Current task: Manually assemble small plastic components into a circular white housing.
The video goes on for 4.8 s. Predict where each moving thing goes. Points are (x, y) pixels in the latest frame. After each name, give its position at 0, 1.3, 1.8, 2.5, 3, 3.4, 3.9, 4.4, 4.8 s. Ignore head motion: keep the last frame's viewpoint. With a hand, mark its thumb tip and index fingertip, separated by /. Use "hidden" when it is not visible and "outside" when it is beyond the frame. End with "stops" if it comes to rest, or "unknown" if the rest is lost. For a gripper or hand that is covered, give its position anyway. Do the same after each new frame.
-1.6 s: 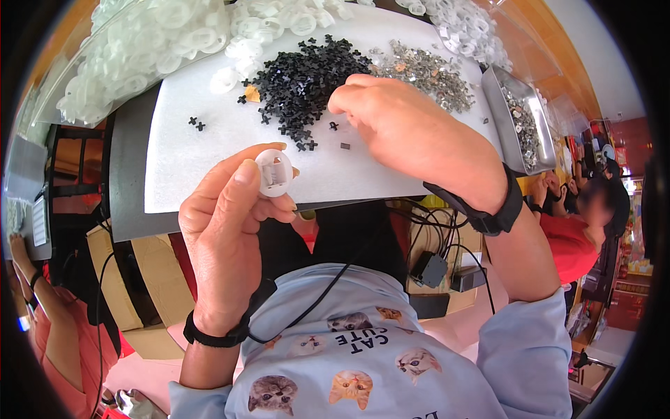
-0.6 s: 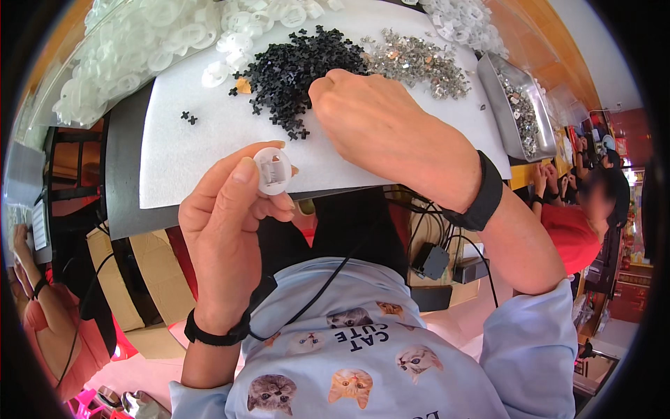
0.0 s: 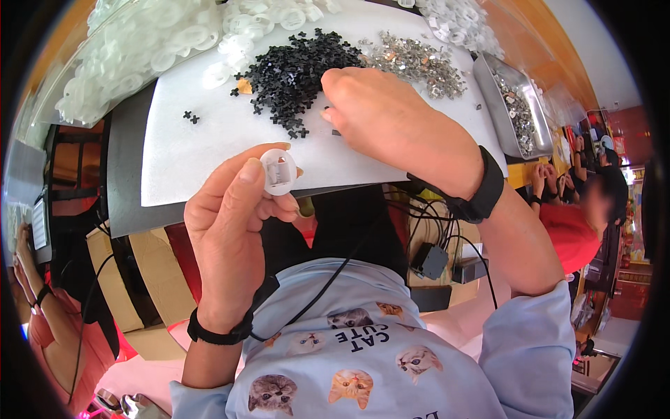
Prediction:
round white plastic housing: (277, 172) (288, 169) (305, 174) (305, 175) (308, 174) (305, 172) (299, 168) (299, 174) (304, 179)
small black cross-shaped piece: hidden hidden (323, 148) (322, 152) (311, 159) hidden hidden hidden hidden
left hand: (245, 164)/(277, 147) (259, 157)/(293, 146) (271, 141)/(322, 161) (280, 134)/(324, 169) (280, 129)/(319, 168) (275, 127)/(306, 167) (265, 129)/(299, 174) (263, 133)/(301, 178) (263, 129)/(309, 168)
right hand: (349, 112)/(345, 108) (342, 114)/(345, 111) (330, 143)/(324, 146) (325, 144)/(335, 151) (311, 145)/(335, 142) (305, 153)/(328, 148) (296, 145)/(314, 143) (290, 154)/(308, 147) (290, 157)/(300, 133)

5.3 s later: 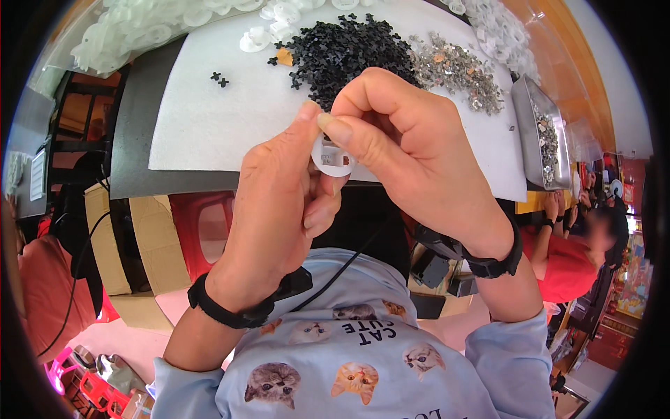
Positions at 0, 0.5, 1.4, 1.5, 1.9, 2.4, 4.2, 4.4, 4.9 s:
round white plastic housing: (333, 156) (330, 157) (329, 157) (329, 155) (330, 157) (331, 162) (350, 172) stops
small black cross-shaped piece: hidden hidden (322, 142) (323, 141) (323, 150) (325, 154) (348, 165) (347, 164) hidden
left hand: (302, 105)/(334, 163) (303, 107)/(331, 163) (295, 99)/(334, 158) (295, 98)/(335, 154) (299, 114)/(341, 139) (311, 151)/(340, 150) (336, 165)/(361, 158) (337, 167)/(357, 164) (348, 164)/(365, 163)
right hand: (332, 127)/(349, 130) (336, 132)/(348, 131) (334, 135)/(346, 134) (339, 131)/(353, 133) (342, 148)/(360, 172) (338, 151)/(357, 174) (364, 170)/(377, 182) stops

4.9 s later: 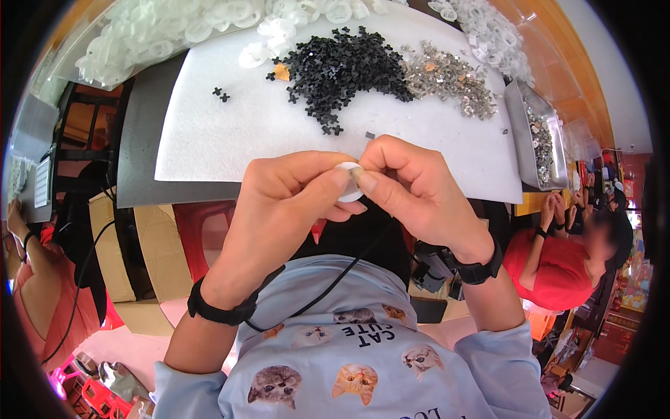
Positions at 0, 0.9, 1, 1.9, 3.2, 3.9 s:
round white plastic housing: (349, 181) (337, 189) (339, 188) hidden hidden hidden
round white plastic housing: hidden hidden hidden hidden (327, 129) (377, 152)
left hand: (342, 172)/(359, 171) (336, 178)/(351, 178) (339, 175)/(352, 172) (334, 158)/(344, 152) (295, 85)/(354, 120) (373, 110)/(399, 122)
right hand: (359, 177)/(371, 188) (351, 183)/(365, 195) (354, 181)/(368, 191) (386, 7)/(391, 11) (471, 93)/(467, 93) (447, 107)/(452, 106)

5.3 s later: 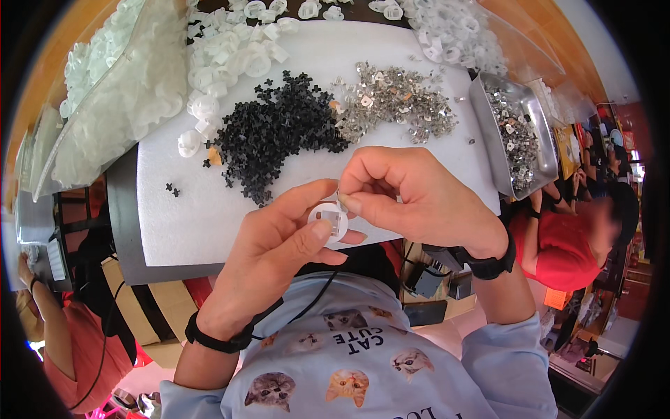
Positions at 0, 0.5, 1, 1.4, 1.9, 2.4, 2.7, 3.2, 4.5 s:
round white plastic housing: (328, 222) (318, 219) (293, 247) (278, 234) (276, 221) (278, 213) (272, 232) (194, 219) (231, 233)
small silver metal clip: (340, 200) (330, 211) (292, 250) (277, 238) (276, 220) (242, 221) (224, 221) (195, 222) (232, 236)
left hand: (330, 224)/(338, 186) (297, 211)/(326, 200) (272, 211)/(312, 223) (256, 211)/(292, 220) (249, 205)/(298, 203) (257, 215)/(292, 200) (256, 234)/(287, 219) (164, 212)/(210, 196) (195, 219)/(244, 208)
right hand: (352, 200)/(356, 203) (345, 206)/(344, 201) (315, 247)/(309, 247) (309, 256)/(294, 239) (294, 225)/(288, 221) (289, 234)/(291, 235) (285, 249)/(281, 250) (281, 200)/(266, 194) (341, 189)/(329, 183)

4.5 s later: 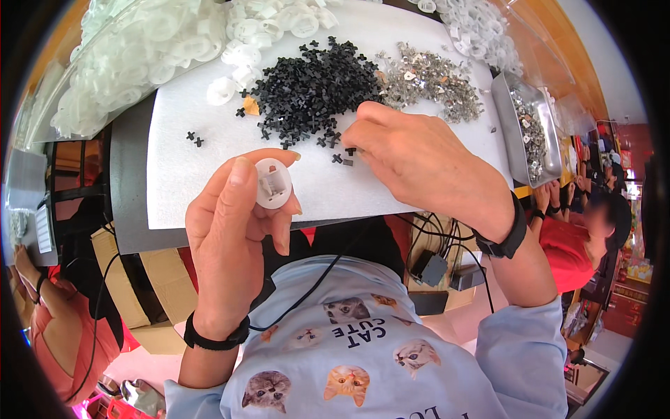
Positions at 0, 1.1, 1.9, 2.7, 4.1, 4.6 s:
round white plastic housing: (272, 183) (275, 198) (295, 197) (334, 218) (329, 227) (328, 215)
small silver metal clip: (273, 186) (275, 201) (295, 200) (335, 221) (330, 232) (329, 221)
small black cross-shaped piece: (351, 151) (354, 156) (362, 144) (330, 207) (323, 222) (321, 210)
left hand: (234, 161)/(288, 158) (241, 177)/(290, 172) (262, 176)/(308, 173) (305, 164)/(341, 217) (311, 179)/(343, 210) (311, 216)/(336, 196)
right hand: (382, 155)/(370, 148) (370, 162)/(358, 154) (379, 150)/(376, 140) (343, 205)/(343, 203) (341, 214)/(365, 218) (340, 217)/(360, 223)

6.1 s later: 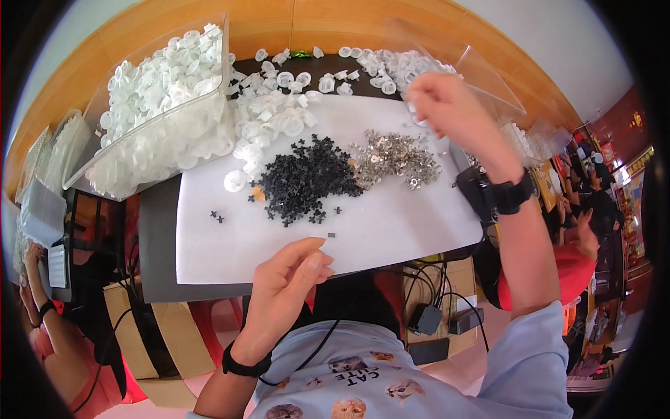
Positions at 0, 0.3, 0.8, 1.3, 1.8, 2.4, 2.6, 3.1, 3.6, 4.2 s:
round white plastic housing: hidden hidden hidden (315, 181) (314, 231) (339, 254) (347, 256) (349, 239) (353, 233) (351, 233)
left hand: (315, 257)/(323, 244) (315, 256)/(323, 244) (320, 254)/(329, 244) (291, 218)/(319, 222) (291, 221)/(323, 205) (318, 235)/(354, 248) (330, 235)/(358, 250) (330, 218)/(358, 232) (337, 212)/(363, 228) (332, 212)/(359, 227)
right hand: (418, 92)/(418, 103) (361, 153)/(356, 152) (321, 111)/(324, 113) (345, 187)/(347, 181) (385, 210)/(382, 203) (404, 185)/(394, 177) (392, 182)/(383, 176) (400, 184)/(393, 178) (409, 185)/(399, 177) (398, 197)/(399, 191)

